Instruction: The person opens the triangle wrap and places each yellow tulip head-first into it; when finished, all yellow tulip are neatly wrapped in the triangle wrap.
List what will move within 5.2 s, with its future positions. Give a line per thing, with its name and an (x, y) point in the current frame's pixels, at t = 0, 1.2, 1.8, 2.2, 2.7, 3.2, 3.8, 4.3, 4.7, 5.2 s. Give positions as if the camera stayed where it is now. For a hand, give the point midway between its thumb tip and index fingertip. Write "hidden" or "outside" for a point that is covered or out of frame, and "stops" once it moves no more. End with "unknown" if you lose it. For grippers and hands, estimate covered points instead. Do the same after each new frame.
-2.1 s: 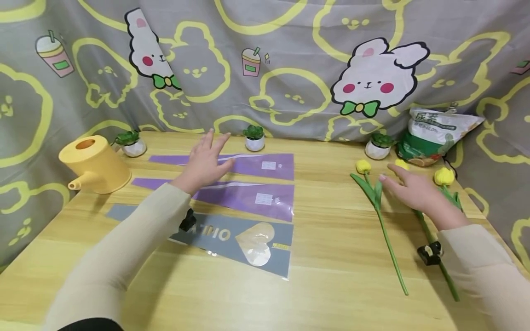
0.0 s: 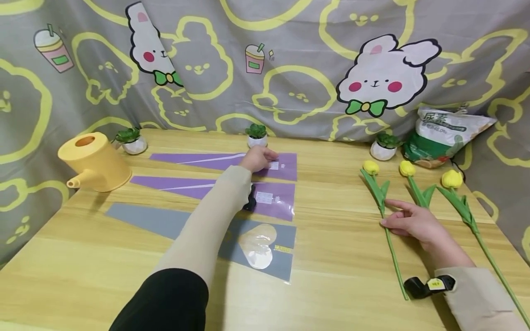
yellow tulip: (383, 216) (379, 215) (383, 201) (393, 177) (392, 158) (379, 160) (341, 160) (322, 162) (322, 161) (316, 162)
right hand: (386, 212) (379, 220) (385, 208) (388, 178) (380, 157) (364, 157) (331, 158) (314, 160) (312, 160) (307, 163)

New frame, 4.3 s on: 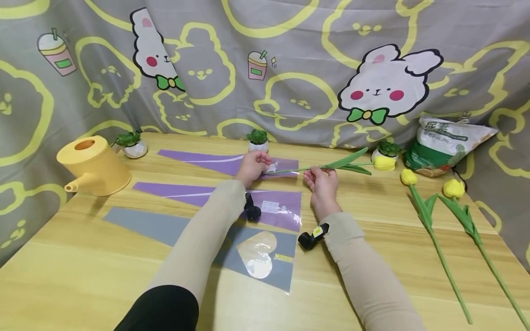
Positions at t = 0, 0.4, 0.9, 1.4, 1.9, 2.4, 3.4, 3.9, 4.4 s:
yellow tulip: (323, 168) (323, 167) (317, 168) (316, 172) (314, 176) (314, 176) (313, 177) (314, 177) (309, 169)
right hand: (316, 166) (314, 166) (308, 169) (310, 177) (326, 181) (346, 158) (338, 179) (341, 178) (339, 172)

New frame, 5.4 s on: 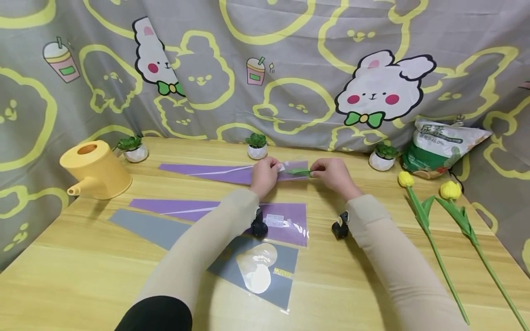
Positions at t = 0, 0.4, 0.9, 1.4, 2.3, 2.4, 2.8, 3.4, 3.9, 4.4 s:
yellow tulip: (288, 174) (283, 178) (284, 177) (283, 177) (283, 175) (283, 175) (280, 173) (276, 174) (268, 175) (260, 175)
right hand: (313, 173) (315, 170) (340, 169) (339, 175) (340, 172) (340, 171) (336, 169) (327, 170) (319, 171) (311, 174)

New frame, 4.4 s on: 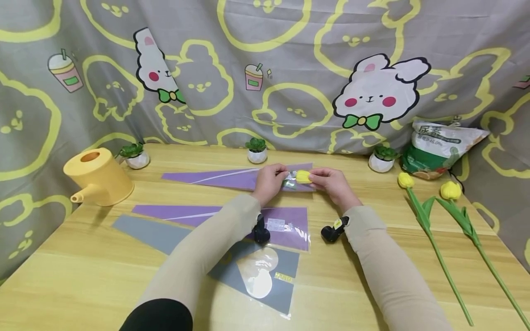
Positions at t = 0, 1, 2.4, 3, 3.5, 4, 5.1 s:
yellow tulip: (259, 178) (251, 179) (243, 178) (235, 176) stops
left hand: (289, 172) (288, 170) (285, 171) (281, 170) (281, 166) (287, 178) (280, 215)
right hand: (310, 176) (300, 176) (292, 179) (309, 174) (339, 170) (395, 177) unknown

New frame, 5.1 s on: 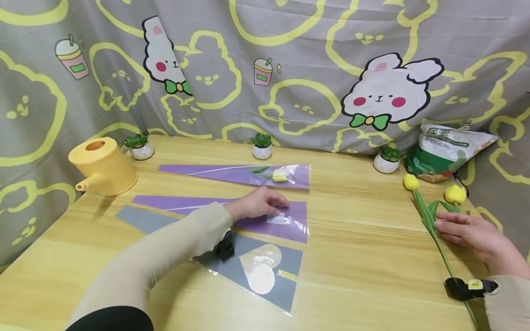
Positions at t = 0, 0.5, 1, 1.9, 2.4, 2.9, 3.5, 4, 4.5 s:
yellow tulip: (436, 237) (433, 237) (426, 235) (413, 231) (413, 231) (412, 229) (400, 214) (388, 190) (381, 188)

